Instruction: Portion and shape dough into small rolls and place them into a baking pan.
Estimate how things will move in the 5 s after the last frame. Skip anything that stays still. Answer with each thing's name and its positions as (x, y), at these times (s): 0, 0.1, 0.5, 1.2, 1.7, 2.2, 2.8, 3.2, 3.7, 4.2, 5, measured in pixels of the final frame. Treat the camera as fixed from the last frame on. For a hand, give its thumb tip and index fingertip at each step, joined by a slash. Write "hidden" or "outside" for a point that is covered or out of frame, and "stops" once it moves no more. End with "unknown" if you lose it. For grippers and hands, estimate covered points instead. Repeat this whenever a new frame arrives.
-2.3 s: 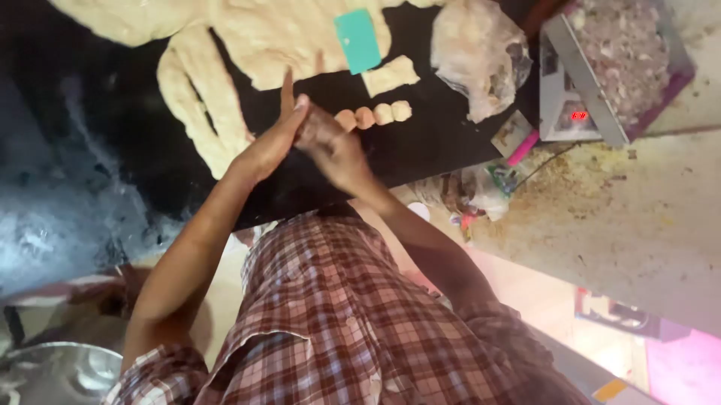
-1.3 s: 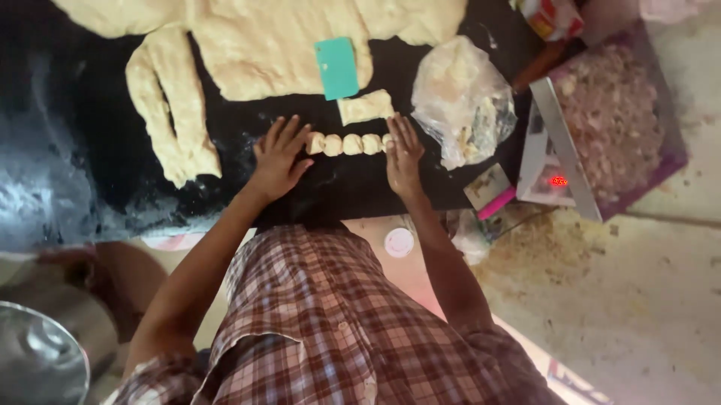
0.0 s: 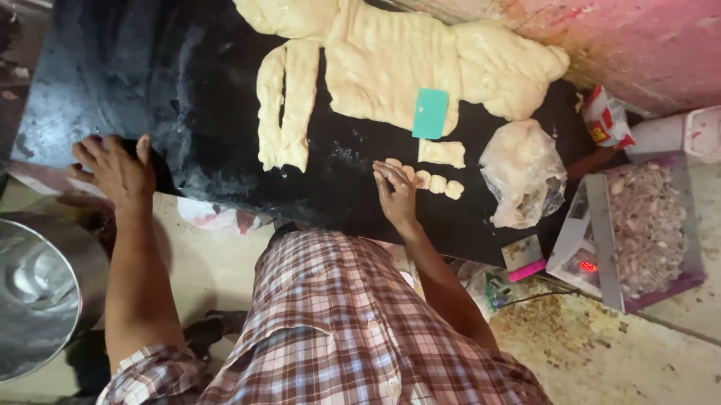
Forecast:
narrow dough strip: (268, 109) (268, 109) (268, 109) (268, 109) (268, 109) (268, 109) (241, 89) (244, 95) (249, 100) stops
wide dough strip: (297, 107) (297, 107) (297, 107) (297, 107) (297, 107) (297, 107) (297, 107) (297, 107) (260, 114) (358, 174) (420, 213)
left hand: (144, 141)/(110, 139) (145, 138)/(119, 146) (155, 137)/(122, 143) (242, 127)/(199, 110) (93, 97)/(82, 95) (113, 73)/(98, 60) (230, 41)/(230, 42) (282, 40)/(257, 21) (244, 137)/(220, 111) (322, 197)/(328, 182) (356, 199)/(367, 191)
right hand: (376, 173)/(376, 166) (382, 174)/(381, 166) (368, 177)/(366, 172) (354, 172)/(351, 166) (348, 176)/(346, 170) (338, 171)/(338, 164) (322, 170)/(323, 161) (317, 167)/(321, 156) (292, 152)/(308, 112) (365, 200)/(366, 189) (362, 225)/(385, 198)

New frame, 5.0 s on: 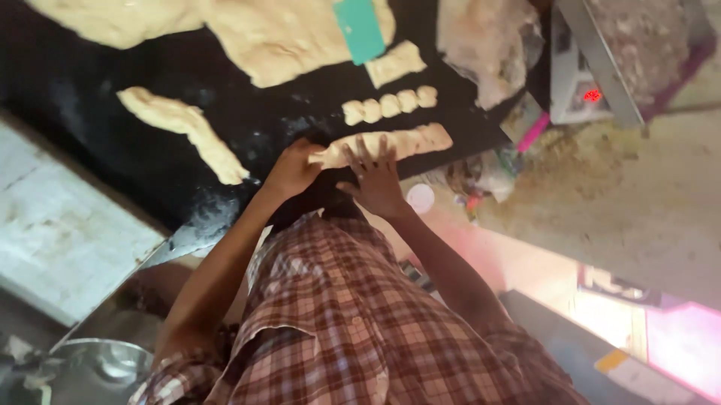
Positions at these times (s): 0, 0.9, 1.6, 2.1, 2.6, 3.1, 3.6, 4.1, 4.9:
teal dough scraper: (359, 28) (359, 28) (359, 28) (359, 28) (359, 28) (359, 28) (359, 28) (319, 33) (291, 48)
row of dough rolls: (390, 105) (390, 105) (390, 105) (366, 120) (191, 169) (109, 208) (125, 202) (62, 255) (62, 255)
narrow dough strip: (189, 124) (173, 127) (182, 156) stops
wide dough strip: (381, 146) (358, 160) (358, 160) (358, 160) (358, 160) (358, 160) (358, 160) (326, 159) (357, 144)
left hand: (317, 164)/(324, 149) (146, 144)/(137, 97) (245, 98)/(241, 77) (357, 155)/(353, 121) (176, 192)/(170, 153) (87, 215)/(86, 186) (119, 215)/(111, 196) (289, 183)/(275, 157) (320, 154)/(302, 149)
right hand: (338, 186)/(345, 146) (288, 157)/(281, 138) (399, 119)/(404, 92) (373, 136)/(368, 108) (193, 195)/(191, 159) (119, 216)/(121, 193) (238, 121)/(241, 114) (306, 33)/(323, 18) (395, 138)/(410, 114)

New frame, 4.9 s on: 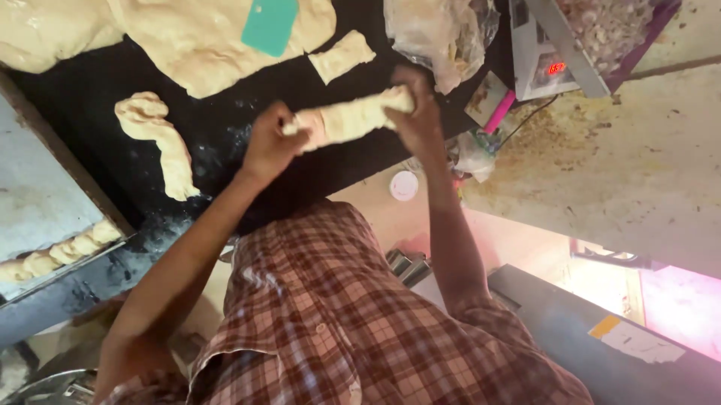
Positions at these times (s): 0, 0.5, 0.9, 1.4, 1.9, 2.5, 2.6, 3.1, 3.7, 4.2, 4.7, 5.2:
teal dough scraper: (270, 25) (270, 25) (270, 25) (249, 68) (226, 117) (267, 77) (281, 104) (338, 85) (360, 83) outside stops
wide dough strip: (347, 119) (323, 121) (303, 118) (298, 114) (311, 116) (337, 96) (337, 96) hidden hidden hidden hidden hidden
small dough piece: hidden hidden hidden hidden hidden (149, 122) (161, 119) (189, 120) (192, 113) (113, 113) (101, 120) (78, 93)
left hand: (309, 132)/(291, 128) (257, 137)/(241, 132) (226, 140)/(213, 135) (229, 149)/(217, 132) (225, 146)/(217, 138) (186, 113)/(190, 108) (197, 113)/(194, 104) (212, 124)/(199, 107) (216, 122)/(209, 97) (199, 98)/(199, 77) (215, 97)/(199, 74) (195, 73)/(187, 43)
right hand: (385, 109)/(398, 82) (301, 159)/(309, 106) (246, 160)/(243, 132) (249, 55)/(251, 50) (223, 103)/(232, 84) (268, 67)/(283, 36) (282, 95)/(292, 67) (337, 67)/(360, 46) (357, 60)/(379, 33) (212, 116)/(196, 97) (225, 82)/(213, 60) (214, 89)/(199, 79)

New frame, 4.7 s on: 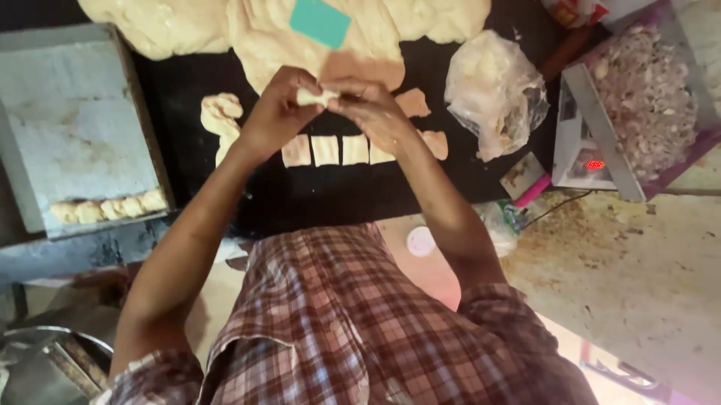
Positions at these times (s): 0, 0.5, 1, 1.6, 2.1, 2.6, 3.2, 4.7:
small dough piece: (314, 98) (300, 76) (238, 90) (195, 140) (151, 172) (110, 208) stops
small dough piece: (296, 151) (296, 151) (296, 151) (296, 151) (296, 151) (296, 151) (294, 111) (275, 125)
left hand: (320, 107)/(317, 86) (308, 84)/(304, 60) (252, 100)/(248, 76) (211, 148)/(203, 114) (159, 177)/(164, 153) (192, 165)/(165, 129) (294, 114)/(303, 95) (267, 131)/(278, 114)
right hand: (328, 98)/(323, 78) (318, 101)/(312, 90) (298, 110)/(299, 87) (219, 153)/(209, 122) (180, 151)/(170, 142) (356, 126)/(370, 118) (312, 127)/(314, 114) (279, 126)/(289, 104)

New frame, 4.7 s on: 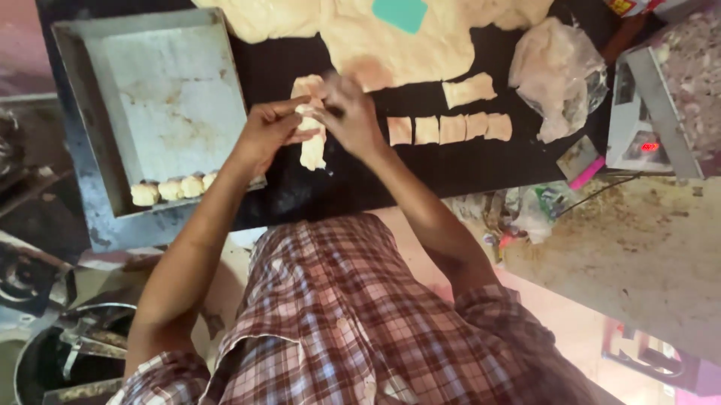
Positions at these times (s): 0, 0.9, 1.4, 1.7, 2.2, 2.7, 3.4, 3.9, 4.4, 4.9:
small dough piece: (309, 114) (252, 144) (244, 154) stops
small dough piece: (400, 130) (400, 130) (300, 113) (308, 135) (334, 140) (337, 127) (332, 122) (235, 108) (224, 135) (214, 157)
small dough piece: (426, 129) (426, 129) (426, 129) (426, 129) (426, 129) (426, 129) (426, 129) (426, 129) (447, 113) (319, 79)
left hand: (298, 118)/(310, 100) (255, 155)/(255, 133) (308, 122)/(311, 111) (303, 132)/(300, 125) (330, 143)/(337, 128) (335, 127)/(345, 117) (328, 127)/(344, 107) (182, 56)/(158, 30) (248, 144)/(238, 128) (313, 88)/(317, 75)
right hand: (310, 112)/(321, 89) (371, 115)/(368, 113) (334, 137)/(336, 124) (307, 171)/(306, 167) (337, 141)/(348, 128) (352, 126)/(347, 114) (333, 114)/(345, 73) (234, 126)/(217, 99) (398, 131)/(403, 115) (330, 122)/(332, 115)

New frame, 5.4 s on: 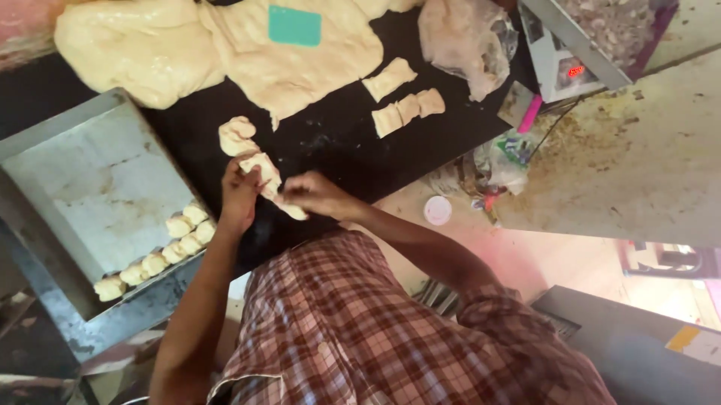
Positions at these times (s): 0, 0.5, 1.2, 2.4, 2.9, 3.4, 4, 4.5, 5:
small dough piece: (265, 175) (277, 165) (247, 181) (240, 163) (130, 230) (144, 238) (160, 247) stops
small dough piece: (386, 120) (386, 120) (386, 120) (386, 120) (386, 120) (401, 120) (287, 131) (267, 131) (263, 135)
left hand: (260, 168)/(256, 155) (287, 173)/(280, 155) (274, 173)/(268, 162) (259, 164)/(264, 137) (137, 216)/(122, 204) (199, 198)/(182, 180) (273, 124)/(281, 107) (268, 130)/(255, 106) (267, 138)/(249, 106)
right hand: (281, 205)/(280, 208) (289, 164)/(285, 149) (279, 167)/(274, 160) (262, 163)/(251, 142) (160, 214)/(136, 204) (403, 135)/(404, 122) (290, 150)/(290, 128) (281, 154)/(272, 132) (280, 156)/(275, 150)

